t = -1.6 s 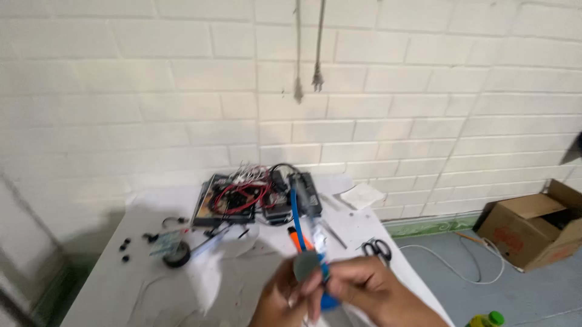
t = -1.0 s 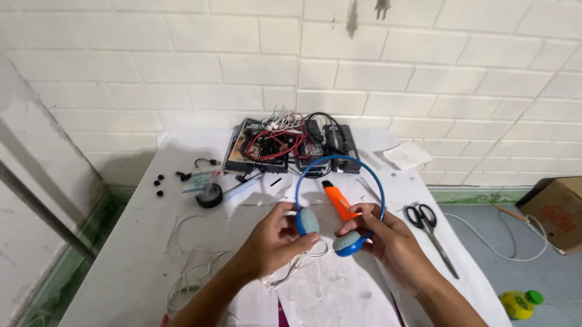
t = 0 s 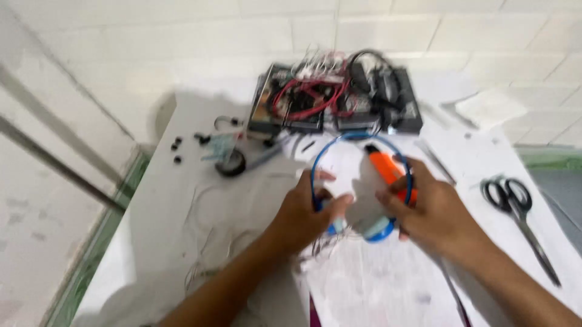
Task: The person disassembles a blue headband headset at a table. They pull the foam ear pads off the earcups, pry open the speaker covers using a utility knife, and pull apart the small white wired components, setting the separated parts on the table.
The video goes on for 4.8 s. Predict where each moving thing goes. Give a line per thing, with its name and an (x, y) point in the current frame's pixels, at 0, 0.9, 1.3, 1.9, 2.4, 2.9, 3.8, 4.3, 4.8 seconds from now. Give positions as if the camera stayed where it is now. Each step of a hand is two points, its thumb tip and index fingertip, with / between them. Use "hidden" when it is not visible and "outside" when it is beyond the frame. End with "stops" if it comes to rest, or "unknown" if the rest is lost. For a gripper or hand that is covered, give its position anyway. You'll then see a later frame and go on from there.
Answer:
blue headband headset: (361, 189) (368, 186) (355, 175) (358, 187) (355, 177) (368, 172) (337, 163) (337, 169) (337, 169)
white inline control casing: hidden hidden (303, 255) (303, 255) (303, 255) (303, 255) (364, 225) (376, 242) (370, 254)
left hand: (374, 210)/(359, 187) (353, 194)/(342, 181) (334, 172)/(331, 174) (333, 177)/(317, 147) (345, 188)/(303, 139) (340, 197)/(299, 156) (369, 252)/(374, 226) (368, 261)/(397, 247) (363, 272)/(372, 259)
right hand: (415, 203)/(432, 164) (432, 169)/(419, 163) (414, 189)/(419, 168) (421, 197)/(429, 179) (417, 185)/(422, 167) (405, 215)/(427, 141) (403, 198)/(385, 194) (388, 259)/(374, 222) (391, 275)/(372, 238)

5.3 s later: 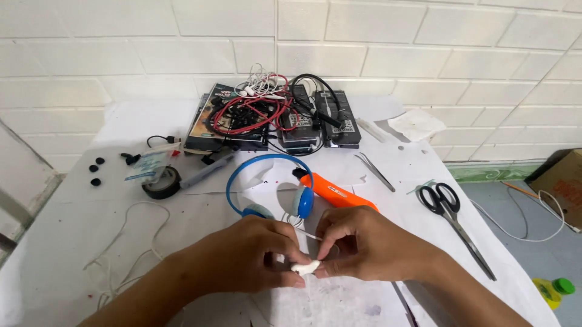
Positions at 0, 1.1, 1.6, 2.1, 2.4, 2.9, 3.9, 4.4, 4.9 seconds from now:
metal tweezers: (376, 172) hidden (315, 278) (314, 278) (313, 280) (315, 277) (356, 253) (369, 180) (360, 176)
left hand: (295, 287)/(302, 271) (293, 280)/(301, 265) (292, 286)/(302, 267) (291, 291)/(301, 268) (291, 291)/(299, 269) (290, 291)/(299, 270) (288, 287)/(290, 272) (288, 285)/(298, 272) (296, 280)/(294, 272)
right hand: (321, 279)/(321, 268) (401, 192)/(379, 174) (328, 285)/(324, 274) (329, 291)/(324, 278) (326, 291)/(323, 277) (329, 292)/(326, 277) (351, 260)/(350, 249) (373, 185)/(373, 177) (338, 213)/(332, 185)

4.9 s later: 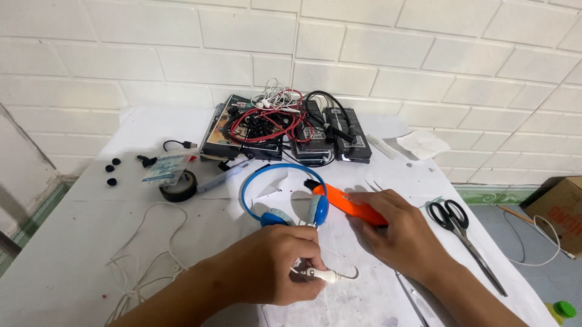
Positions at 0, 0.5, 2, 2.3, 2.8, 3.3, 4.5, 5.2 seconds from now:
orange utility knife: (347, 204) (388, 182) (398, 228) (402, 220) (415, 212) (415, 208) (385, 278) (387, 275)
white inline control casing: (324, 275) (330, 269) (327, 266) (329, 266) (329, 266) (329, 266) (326, 262) (327, 258)
left hand: (319, 287)/(316, 280) (322, 281)/(324, 271) (321, 281)/(317, 270) (323, 281)/(318, 271) (322, 280)/(318, 272) (324, 281)/(319, 271) (309, 269)/(325, 265) (310, 265)/(322, 260)
right hand: (355, 225)/(351, 197) (417, 191)/(399, 174) (410, 258)/(370, 198) (406, 224)/(374, 200) (419, 201)/(390, 178) (413, 211)/(391, 178) (388, 291)/(358, 278) (388, 288)/(362, 275)

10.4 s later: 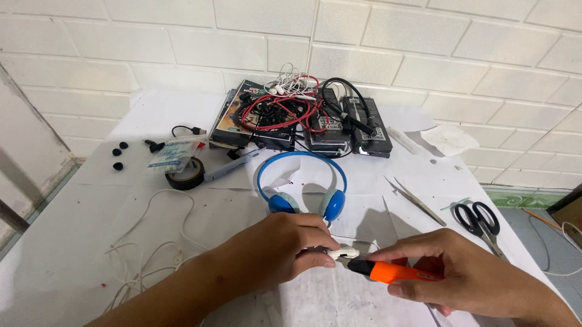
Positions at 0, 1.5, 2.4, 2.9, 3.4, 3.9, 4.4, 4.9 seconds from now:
orange utility knife: (400, 274) (411, 218) (424, 238) stops
white inline control casing: (343, 253) (344, 252) (344, 244) (341, 243) (342, 239) (343, 237) (343, 240) (338, 241)
left hand: (327, 265)/(335, 256) (330, 265)/(339, 252) (332, 253)/(341, 238) (331, 259)/(341, 228) (332, 252)/(342, 233) (330, 249)/(337, 230) (331, 255)/(332, 250) (322, 293)/(323, 287)
right hand: (400, 295)/(372, 275) (403, 237)/(395, 206) (370, 262)/(361, 231) (360, 251)/(356, 243) (361, 248)/(351, 236) (357, 252)/(351, 238) (357, 251)/(357, 243) (355, 251)/(351, 243)

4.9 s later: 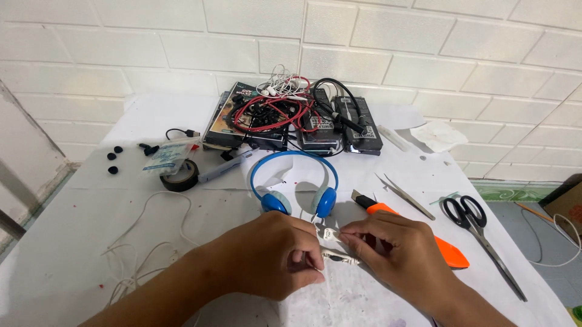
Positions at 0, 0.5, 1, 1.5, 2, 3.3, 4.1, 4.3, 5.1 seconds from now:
white inline control casing: (330, 234) (331, 237) (336, 260) (338, 256) (339, 252) (330, 238) (333, 246) (332, 239) (334, 239)
white plastic casing half: (339, 259) (340, 259) (333, 262) (313, 269) stops
small green wired circuit board: (336, 259) (337, 259) (335, 261) hidden hidden (337, 269) (338, 286) stops
left hand: (314, 284)/(315, 278) (321, 289)/(310, 281) (329, 275)/(332, 255) (326, 264)/(334, 261) (327, 255)/(336, 252) (323, 246)/(332, 237) (320, 259)/(329, 248) (320, 259)/(331, 232) (322, 247)/(331, 234)
right hand: (346, 243)/(343, 236) (351, 243)/(350, 234) (354, 273)/(352, 263) (347, 268)/(345, 260) (346, 266)/(344, 257) (353, 282)/(352, 275) (347, 264)/(340, 249) (351, 260)/(343, 241) (350, 252)/(347, 239)

